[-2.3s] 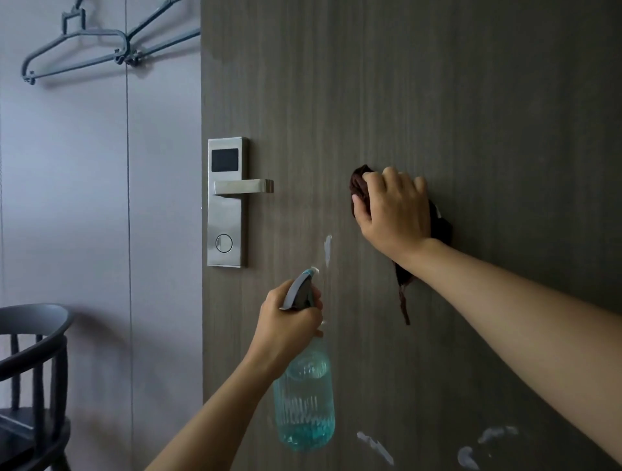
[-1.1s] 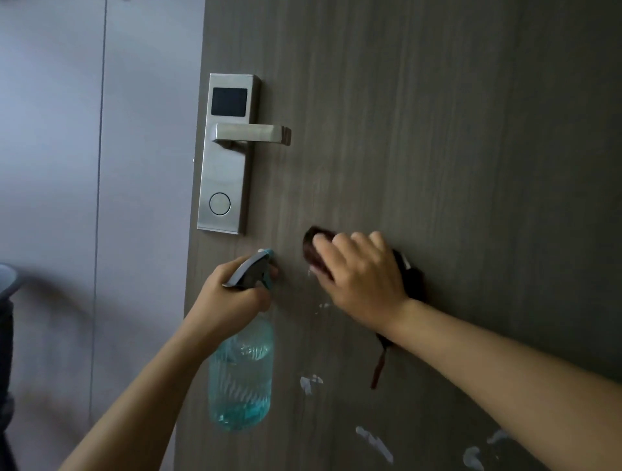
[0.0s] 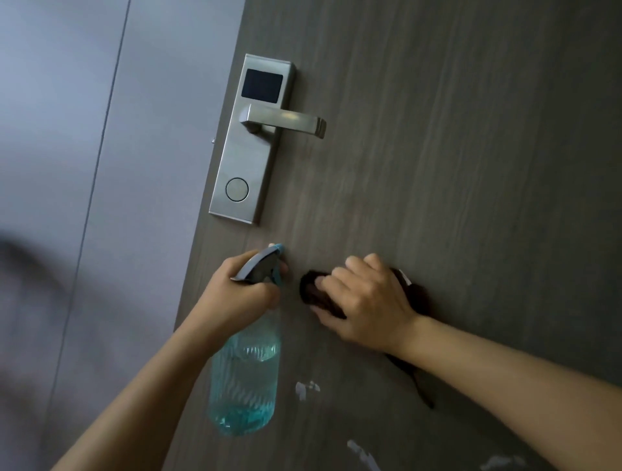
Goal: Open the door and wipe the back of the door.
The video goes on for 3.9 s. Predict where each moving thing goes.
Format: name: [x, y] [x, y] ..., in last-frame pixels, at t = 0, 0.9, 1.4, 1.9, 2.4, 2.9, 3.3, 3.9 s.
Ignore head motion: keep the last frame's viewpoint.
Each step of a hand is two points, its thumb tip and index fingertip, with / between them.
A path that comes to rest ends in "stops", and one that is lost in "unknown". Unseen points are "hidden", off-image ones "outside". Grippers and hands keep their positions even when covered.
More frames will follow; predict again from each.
teal spray bottle: [249, 354] [246, 354] [240, 352] [237, 352] [246, 350] [350, 420] outside outside
dark brown cloth: [358, 303] [355, 318] [356, 297] [356, 306] [372, 317] [507, 385] outside outside
left hand: [274, 297]/[288, 274] [272, 299]/[289, 276] [268, 295]/[284, 279] [268, 297]/[285, 274] [269, 297]/[287, 270] [364, 346]/[382, 327] [465, 463]/[487, 451] outside
right hand: [316, 295]/[332, 283] [309, 315]/[324, 303] [312, 297]/[325, 283] [312, 303]/[331, 290] [332, 301]/[346, 291] [481, 346]/[493, 330] [615, 450]/outside outside

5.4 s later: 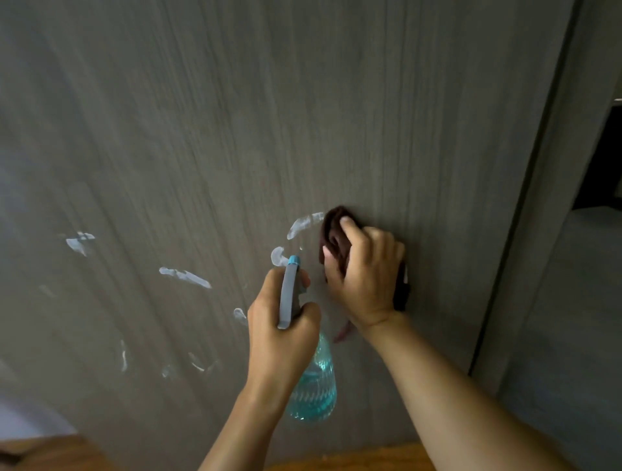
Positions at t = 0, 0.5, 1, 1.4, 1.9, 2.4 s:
teal spray bottle: [313, 359] [311, 360] [280, 378] [263, 382] [257, 384] [262, 383]
dark brown cloth: [350, 253] [374, 247] [356, 211] [319, 240] [333, 217] [337, 220]
left hand: [304, 312]/[311, 287] [301, 313]/[311, 292] [270, 331]/[275, 304] [251, 332]/[256, 306] [250, 337]/[255, 311] [257, 335]/[262, 311]
right hand: [324, 247]/[345, 217] [356, 231]/[379, 207] [338, 190]/[369, 171] [295, 216]/[317, 195] [314, 188]/[337, 181] [319, 187]/[342, 173]

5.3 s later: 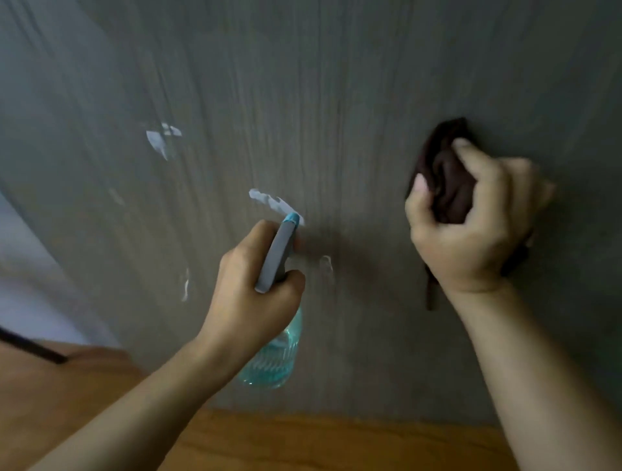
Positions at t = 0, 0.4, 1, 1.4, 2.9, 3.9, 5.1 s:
teal spray bottle: [279, 330] [274, 360] [270, 369] [264, 388] [235, 369] [249, 363] [197, 349]
dark brown cloth: [455, 194] [420, 197] [407, 238] [424, 249] [377, 234] [382, 265] [329, 192]
left hand: [291, 275]/[298, 253] [298, 292]/[297, 281] [290, 312]/[295, 304] [292, 329]/[299, 321] [253, 311]/[260, 294] [263, 298]/[266, 289] [207, 279]/[206, 264]
right hand: [445, 187]/[481, 164] [398, 175]/[440, 147] [396, 211]/[426, 190] [419, 220]/[447, 204] [363, 204]/[390, 186] [368, 240]/[394, 222] [312, 145]/[342, 135]

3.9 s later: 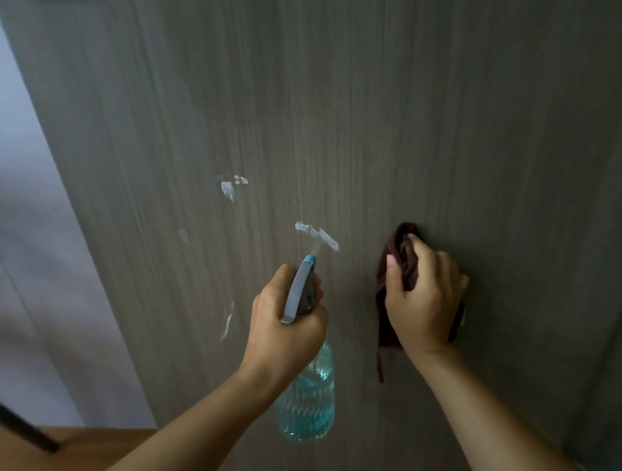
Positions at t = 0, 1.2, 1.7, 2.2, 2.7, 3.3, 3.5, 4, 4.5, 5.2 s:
teal spray bottle: [309, 367] [263, 354] [255, 352] [246, 371] [253, 367] [275, 459] [276, 459] [270, 459] [232, 436] [221, 437]
dark brown cloth: [408, 280] [361, 218] [350, 224] [322, 288] [333, 292] [364, 338] [365, 340] [362, 340] [358, 341] [261, 344]
left hand: [314, 309]/[319, 297] [267, 294]/[272, 276] [255, 292]/[259, 273] [256, 312]/[258, 294] [264, 305]/[265, 287] [288, 405]/[293, 384] [290, 402]/[292, 386] [278, 405]/[281, 384] [232, 382]/[232, 360] [227, 380]/[229, 358]
right hand: [393, 259]/[412, 243] [347, 183]/[367, 176] [324, 190]/[345, 176] [289, 279]/[295, 262] [303, 283]/[304, 266] [351, 342]/[376, 305] [356, 343]/[379, 305] [356, 347]/[373, 311] [350, 345]/[373, 312] [247, 348]/[267, 317]

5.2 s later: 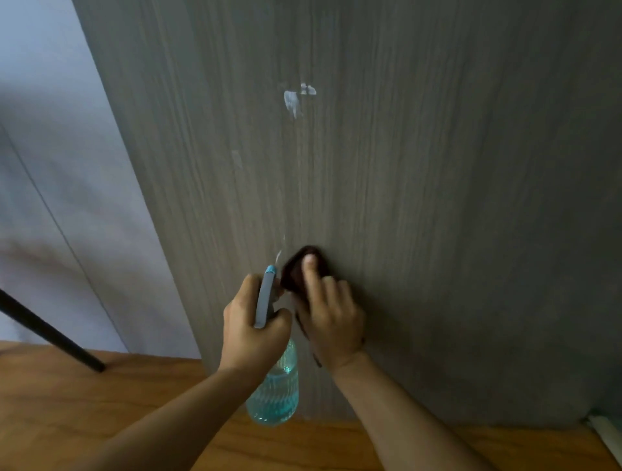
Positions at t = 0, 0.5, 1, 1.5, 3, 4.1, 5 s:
teal spray bottle: [278, 364] [239, 356] [229, 350] [231, 341] [286, 262] [241, 258] [193, 255]
dark brown cloth: [311, 282] [390, 261] [299, 251] [279, 291] [377, 138] [314, 124] [240, 166]
left hand: [280, 313]/[283, 292] [244, 307]/[242, 285] [233, 300]/[228, 276] [234, 293]/[229, 271] [287, 197]/[290, 175] [243, 198]/[244, 176] [190, 193]/[181, 170]
right hand: [296, 285]/[318, 255] [386, 244]/[420, 226] [298, 239]/[309, 210] [280, 293]/[280, 264] [374, 119]/[398, 72] [299, 106]/[308, 56] [228, 161]/[221, 119]

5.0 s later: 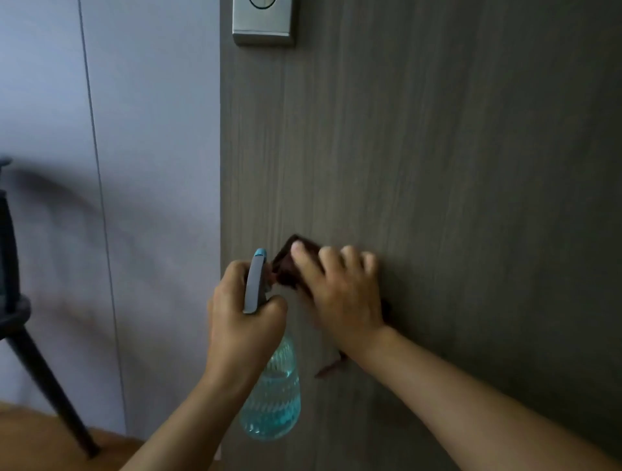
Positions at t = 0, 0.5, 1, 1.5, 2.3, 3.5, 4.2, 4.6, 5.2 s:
teal spray bottle: [273, 364] [250, 377] [223, 440] [244, 383] [207, 431] outside outside outside outside
dark brown cloth: [316, 278] [342, 222] [282, 399] [329, 260] [270, 449] [554, 446] [621, 412] [565, 440] outside
left hand: [276, 302]/[276, 284] [259, 315]/[259, 295] [231, 381]/[231, 358] [245, 327]/[247, 305] [215, 369]/[211, 347] [506, 426]/[515, 401] [500, 427]/[516, 400] [457, 411]/[476, 385] [532, 429]/[555, 405]
right hand: [305, 271]/[307, 238] [337, 204]/[354, 172] [278, 400]/[292, 369] [327, 243]/[344, 215] [249, 443]/[242, 425] [537, 430]/[570, 410] outside [561, 411]/[566, 393] outside

